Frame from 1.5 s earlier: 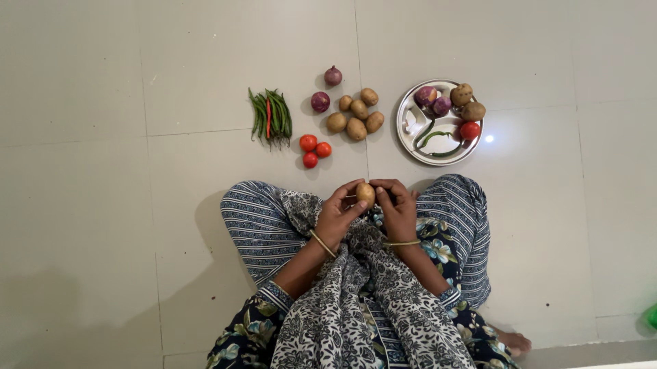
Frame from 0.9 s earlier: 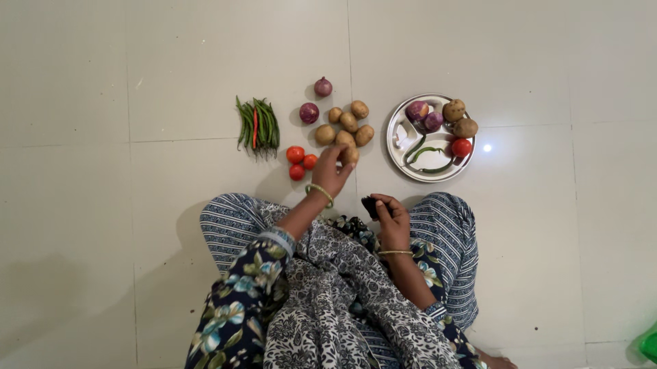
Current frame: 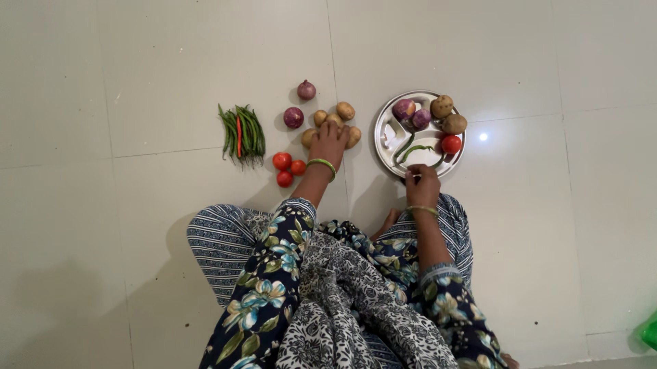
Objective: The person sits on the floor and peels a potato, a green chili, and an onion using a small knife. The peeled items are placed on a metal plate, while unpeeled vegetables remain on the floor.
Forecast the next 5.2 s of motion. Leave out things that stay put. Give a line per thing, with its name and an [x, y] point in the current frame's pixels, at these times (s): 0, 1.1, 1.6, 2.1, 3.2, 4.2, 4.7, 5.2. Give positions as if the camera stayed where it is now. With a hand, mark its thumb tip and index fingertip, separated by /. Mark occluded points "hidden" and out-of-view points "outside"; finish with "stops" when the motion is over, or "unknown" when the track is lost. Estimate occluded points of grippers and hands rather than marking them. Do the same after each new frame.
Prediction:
small black cloth: [415, 178] hidden hidden hidden [380, 215] [358, 209] [364, 215] [373, 210]
pair of green chilies: [411, 154] [406, 147] [407, 140] [389, 149] [340, 199] [352, 202] [354, 215] [366, 210]
left hand: [337, 144]/[344, 124] [320, 212]/[315, 193] [317, 214]/[313, 197] [328, 211]/[332, 202] [339, 207]/[344, 204] [347, 212]/[352, 209] [355, 221]/[361, 215] [356, 223]/[359, 231]
right hand: [407, 169]/[410, 168] [409, 157]/[405, 149] [395, 159]/[393, 153] [386, 162]/[384, 158] [370, 211]/[374, 205] [362, 223]/[366, 200] [357, 218]/[347, 209] [368, 210]/[358, 208]

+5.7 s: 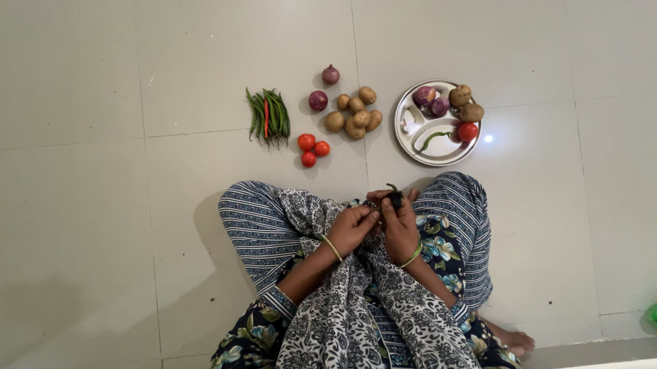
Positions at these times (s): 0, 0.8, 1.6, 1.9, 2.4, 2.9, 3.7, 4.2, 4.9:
small black cloth: [395, 200] [399, 200] [390, 194] [398, 185] [420, 172] [380, 194] [425, 176] [427, 186] [378, 193]
pair of green chilies: [386, 200] [389, 202] [384, 192] [385, 197] [382, 193] [382, 185] [378, 189] [362, 179] [382, 183]
left hand: [377, 214]/[379, 223] [382, 214]/[386, 226] [377, 210]/[380, 216] [376, 213]/[382, 219] [371, 210]/[377, 216] [368, 204]/[370, 204] [368, 209]/[368, 208] [355, 195]/[354, 195] [369, 208]/[368, 201]
right hand: [387, 199]/[378, 197] [390, 199]/[387, 193] [384, 194]/[372, 195] [391, 184]/[381, 186] [415, 172]/[406, 168] [376, 198]/[365, 192] [426, 171]/[413, 171] [423, 183]/[415, 176] [376, 191]/[364, 191]

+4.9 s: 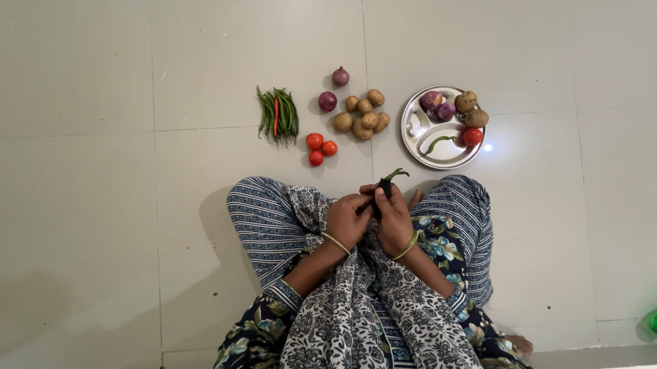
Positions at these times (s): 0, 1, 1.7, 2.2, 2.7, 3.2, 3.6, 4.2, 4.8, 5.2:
small black cloth: [383, 192] [398, 187] [395, 185] [378, 190] [393, 181] [381, 187] [389, 185] [381, 186] [410, 172] [379, 179]
pair of green chilies: [387, 182] [385, 190] [383, 188] [376, 175] [381, 192] [376, 174] [379, 189] [375, 175] [375, 185] [369, 170]
right hand: [380, 190]/[368, 189] [403, 171]/[390, 175] [397, 174]/[383, 177] [370, 192]/[362, 186] [391, 171]/[382, 174] [376, 187]/[364, 188] [392, 174]/[378, 179] [378, 181]/[365, 186] [419, 159]/[408, 160] [374, 184]/[363, 178]

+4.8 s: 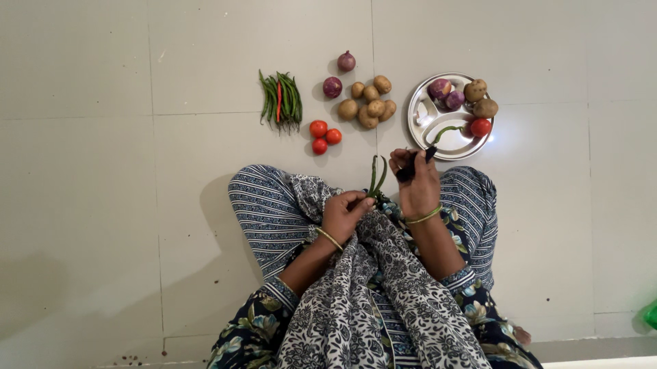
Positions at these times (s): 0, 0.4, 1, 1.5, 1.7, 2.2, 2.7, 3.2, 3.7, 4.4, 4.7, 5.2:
small black cloth: [413, 166] [381, 172] [388, 169] [386, 168] [381, 172] [395, 162] [380, 172] [397, 160] [383, 167] [394, 159] [379, 168] [397, 158]
pair of green chilies: [377, 178] [371, 163] [378, 176] [377, 174] [378, 162] [379, 183] [378, 160] [380, 181] [381, 157] [378, 175] [376, 156] [380, 180]
left hand: [370, 201]/[371, 200] [369, 191]/[370, 191] [371, 200]/[373, 198] [369, 194]/[372, 193] [366, 189]/[370, 188] [372, 198]/[375, 199] [365, 184]/[370, 181] [372, 197]/[375, 195] [367, 182]/[373, 182] [370, 192]/[374, 192] [365, 185]/[371, 182] [373, 197]/[376, 197]
right hand: [422, 152]/[411, 154] [376, 178]/[365, 171] [381, 172]/[372, 174] [380, 172]/[368, 175] [372, 178]/[362, 177] [392, 160]/[382, 162] [371, 176]/[362, 175] [395, 157]/[384, 160] [375, 171]/[367, 170] [386, 162]/[375, 165] [372, 173]/[363, 171] [394, 156]/[381, 158]

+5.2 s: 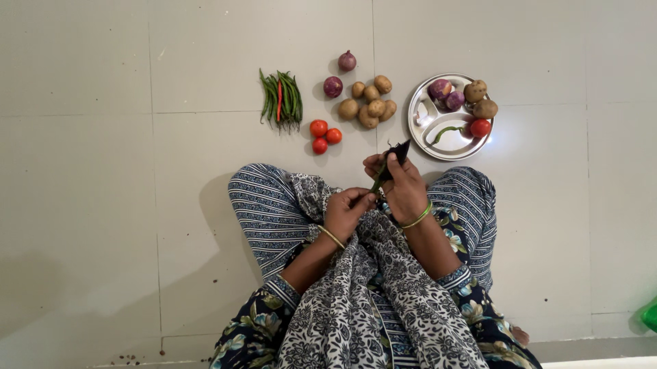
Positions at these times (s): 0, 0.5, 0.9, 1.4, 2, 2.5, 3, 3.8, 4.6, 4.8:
small black cloth: [396, 157] [376, 168] [394, 155] [376, 169] [394, 155] [375, 168] [394, 155] [380, 162] [386, 166] [386, 167]
pair of green chilies: [380, 179] [372, 155] [379, 183] [364, 160] [379, 182] [370, 155] [379, 181] [375, 156] stops
left hand: [372, 196]/[376, 195] [363, 182]/[368, 182] [373, 200]/[375, 200] [364, 184]/[368, 183] [372, 199]/[375, 198] [362, 185]/[367, 183] [372, 199]/[376, 198] [365, 187]/[369, 185] [368, 182]/[371, 177] [368, 185]/[372, 180]
right hand: [393, 155]/[380, 157] [366, 176]/[359, 172] [388, 158]/[376, 159] [366, 179]/[359, 171] [387, 157]/[375, 159] [366, 175]/[356, 173] [387, 155]/[376, 159] [372, 168]/[363, 169] [380, 168]/[366, 168] [380, 167]/[367, 169]

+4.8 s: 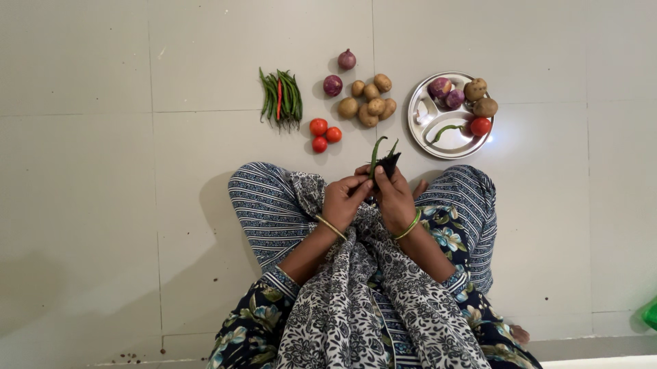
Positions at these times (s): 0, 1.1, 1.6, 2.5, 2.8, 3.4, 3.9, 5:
small black cloth: [387, 166] [406, 155] [382, 169] [378, 168] [378, 164] [385, 164] [386, 159] [388, 142]
pair of green chilies: [379, 157] [379, 170] [378, 158] [377, 152] [376, 158] [381, 153] [373, 174] [372, 170]
right hand: [381, 167]/[369, 168] [401, 153]/[390, 156] [373, 173]/[364, 171] [367, 174]/[360, 171] [371, 168]/[361, 169] [375, 168]/[365, 167] [381, 159]/[370, 163] [382, 140]/[370, 145]

